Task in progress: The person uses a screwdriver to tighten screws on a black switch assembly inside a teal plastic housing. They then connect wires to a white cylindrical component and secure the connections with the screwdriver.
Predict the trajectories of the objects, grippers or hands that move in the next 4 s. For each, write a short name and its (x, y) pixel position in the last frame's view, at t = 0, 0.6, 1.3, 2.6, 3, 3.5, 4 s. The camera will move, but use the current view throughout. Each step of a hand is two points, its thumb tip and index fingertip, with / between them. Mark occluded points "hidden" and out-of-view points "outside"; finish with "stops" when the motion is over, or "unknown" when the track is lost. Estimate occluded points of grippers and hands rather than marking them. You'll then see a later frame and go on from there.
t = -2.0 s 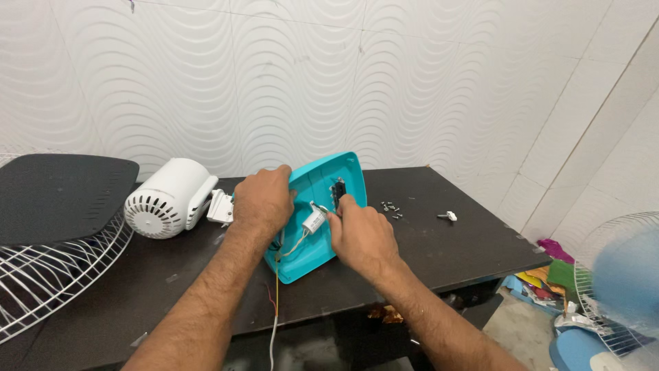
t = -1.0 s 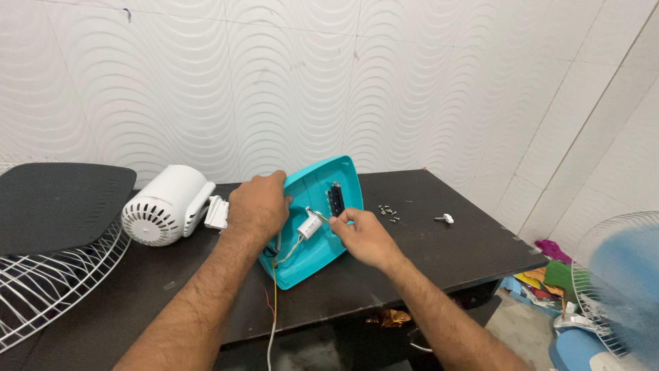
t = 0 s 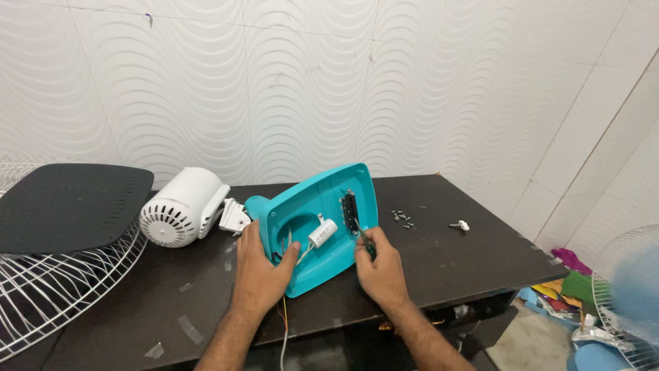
teal plastic fan base housing: (319, 227) (318, 225) (319, 226) (326, 229) (326, 231) (325, 231) (331, 235)
green-handled screwdriver: (366, 241) (333, 241) (340, 230) (345, 246) (348, 248) (350, 244) hidden
white cylindrical capacitor: (323, 232) (325, 232) (335, 219) (340, 222) stops
left hand: (297, 248)/(268, 216) (284, 254)/(268, 221) (282, 256)/(269, 221) (306, 196)/(294, 171) (324, 216)/(310, 188) (316, 215)/(308, 185) (316, 217)/(315, 185)
right hand: (357, 244)/(361, 246) (311, 239)/(329, 229) (327, 234)/(341, 206) (339, 248)/(342, 233) (343, 250)/(346, 239) (345, 246)/(347, 235) (355, 236)/(350, 221)

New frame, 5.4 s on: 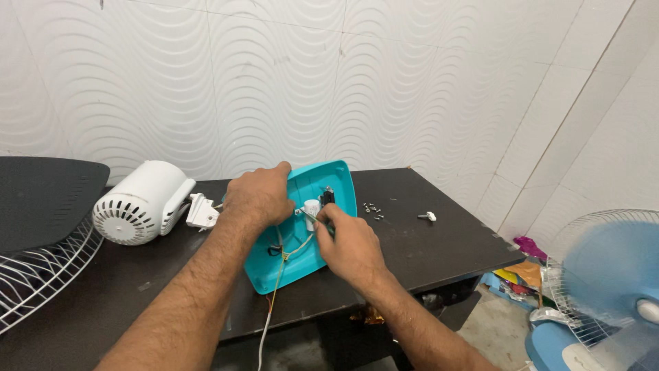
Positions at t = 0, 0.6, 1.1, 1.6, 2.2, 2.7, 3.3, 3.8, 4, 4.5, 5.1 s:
green-handled screwdriver: (321, 223) (323, 223) (325, 224) (325, 223) (322, 222) (310, 216) (308, 215) (308, 214) (309, 213) (329, 232) (267, 302)
white cable with coloured wires: (270, 307) (270, 307) (270, 307) (270, 307) (270, 307) (270, 307) (270, 307) (270, 307) (270, 307) (270, 307) (270, 293)
left hand: (287, 207)/(282, 175) (294, 206)/(283, 178) (294, 207)/(282, 179) (294, 206)/(283, 180) (293, 206)/(285, 176) (293, 206)/(287, 176) (292, 208)/(288, 176) (293, 207)/(288, 174) (292, 207)/(288, 174) (298, 206)/(279, 178) (258, 223)/(250, 212)
right hand: (317, 224)/(322, 222) (319, 226)/(320, 225) (319, 224)/(319, 225) (317, 222)/(319, 224) (318, 226)/(322, 225) (321, 224)/(322, 220) (312, 221)/(322, 224) (313, 218)/(321, 227) (313, 216)/(319, 227) (324, 233)/(329, 254) (261, 313)/(286, 305)

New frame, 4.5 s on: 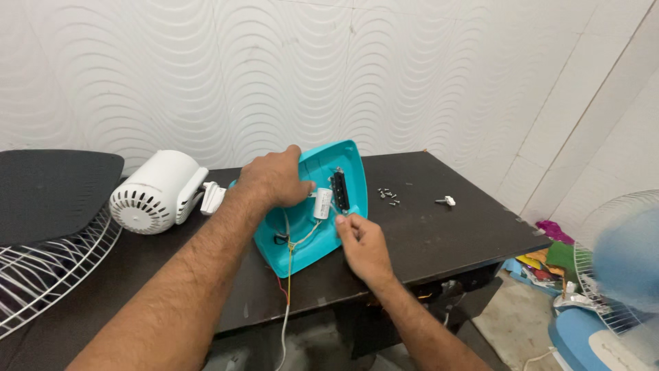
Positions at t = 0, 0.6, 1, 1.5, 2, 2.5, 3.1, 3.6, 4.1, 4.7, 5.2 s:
teal plastic fan base housing: (311, 208) (307, 199) (294, 215) (294, 209) stops
green-handled screwdriver: (342, 215) (281, 284) (315, 263) (292, 233) (288, 249) (289, 250) (267, 239) (275, 231) (277, 240) (279, 233) (282, 241)
white cable with coloured wires: (288, 299) (285, 276) (311, 278) (272, 254) (234, 237) (252, 258) (238, 238) (228, 232) (251, 269) (263, 265) (269, 267)
left hand: (310, 190)/(291, 161) (271, 206)/(262, 196) (238, 203)/(244, 199) (196, 224)/(206, 241) (233, 246)/(240, 251) (257, 266)/(253, 271) (242, 242)/(232, 260) (222, 240)/(221, 246) (261, 276)/(244, 271) (264, 272)/(253, 271) (276, 278)/(258, 274)
right hand: (337, 217)/(342, 237) (276, 295)/(300, 287) (306, 276)/(310, 276) (291, 239)/(274, 242) (273, 252)/(266, 246) (277, 255)/(273, 254) (253, 244)/(253, 245) (262, 233)/(259, 230) (262, 241)/(263, 226) (261, 235)/(256, 238) (268, 243)/(263, 237)

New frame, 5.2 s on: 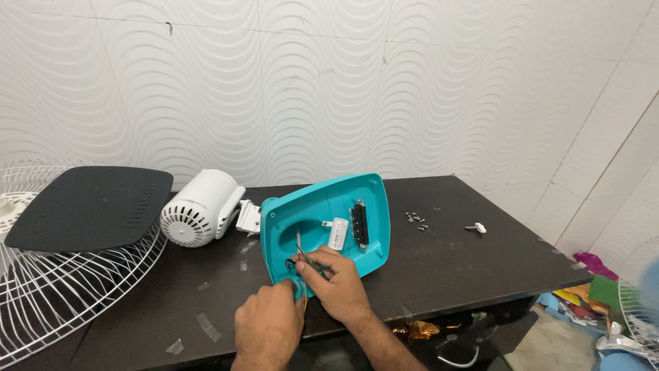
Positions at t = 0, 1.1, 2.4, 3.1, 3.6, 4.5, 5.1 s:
green-handled screwdriver: (313, 265) (307, 246) (307, 248) (310, 244) (302, 250) (303, 247) (306, 244)
white cable with coloured wires: (304, 292) (283, 273) (288, 274) (287, 283) (286, 282) (280, 283) (284, 297)
left hand: (306, 301)/(289, 295) (280, 251)/(282, 244) (286, 256)/(278, 262) (284, 269)/(283, 263) (287, 266)/(282, 274) (279, 262)/(275, 265) (283, 260)/(281, 262)
right hand: (300, 266)/(295, 260) (298, 255)/(294, 254) (295, 255)/(293, 254) (299, 251)/(297, 246) (295, 259)/(288, 255) (294, 256)/(288, 252) (292, 254)/(293, 252)

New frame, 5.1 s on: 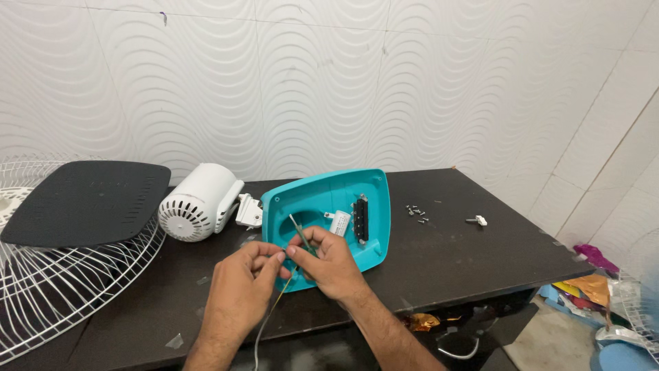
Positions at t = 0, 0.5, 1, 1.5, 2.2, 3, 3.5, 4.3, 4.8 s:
green-handled screwdriver: (305, 238) (306, 240) (311, 239) (309, 241) (308, 255) (303, 244) (303, 242) (303, 248) (294, 243)
white cable with coloured wires: (282, 291) (291, 280) (294, 281) (294, 281) (291, 282) (289, 298) (293, 295) (294, 296) (291, 302)
left hand: (281, 254)/(280, 256) (282, 253)/(282, 256) (281, 252)/(283, 250) (281, 252)/(284, 249) (277, 250)/(284, 249) (280, 248)/(288, 251) (280, 250)/(280, 240) (283, 252)/(276, 262) (279, 256)/(274, 260)
right hand: (291, 248)/(291, 245) (291, 252)/(290, 248) (291, 248)/(295, 244) (289, 249)/(294, 247) (290, 260)/(291, 248) (289, 252)/(296, 241) (290, 252)/(295, 246) (292, 259)/(291, 249) (285, 258)/(285, 259)

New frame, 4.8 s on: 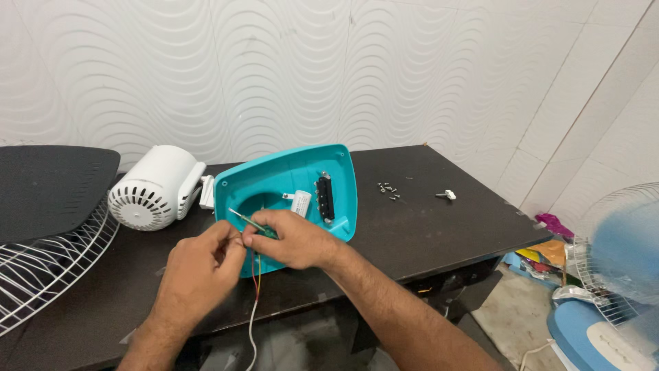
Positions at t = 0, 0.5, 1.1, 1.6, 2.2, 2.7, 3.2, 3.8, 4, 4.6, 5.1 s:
green-handled screwdriver: (256, 225) (259, 221) (260, 222) (267, 220) (266, 218) (264, 220) (270, 218) (273, 218) (271, 221) (269, 224) (262, 230)
left hand: (240, 239)/(236, 244) (246, 242)/(238, 234) (245, 242)/(239, 236) (249, 236)/(241, 235) (249, 239)/(246, 230) (249, 228)/(241, 237) (246, 242)/(246, 229) (253, 233)/(246, 224) (252, 241)/(248, 231) (254, 229)/(246, 236) (249, 230)/(244, 243)
right hand: (247, 241)/(248, 242) (251, 237)/(253, 241) (253, 231)/(255, 230) (258, 232)/(260, 231) (259, 229)/(261, 231) (255, 229)/(257, 223) (259, 227)/(259, 231) (263, 224)/(263, 222) (262, 227)/(263, 227) (261, 233)/(259, 227) (258, 237)/(264, 232)

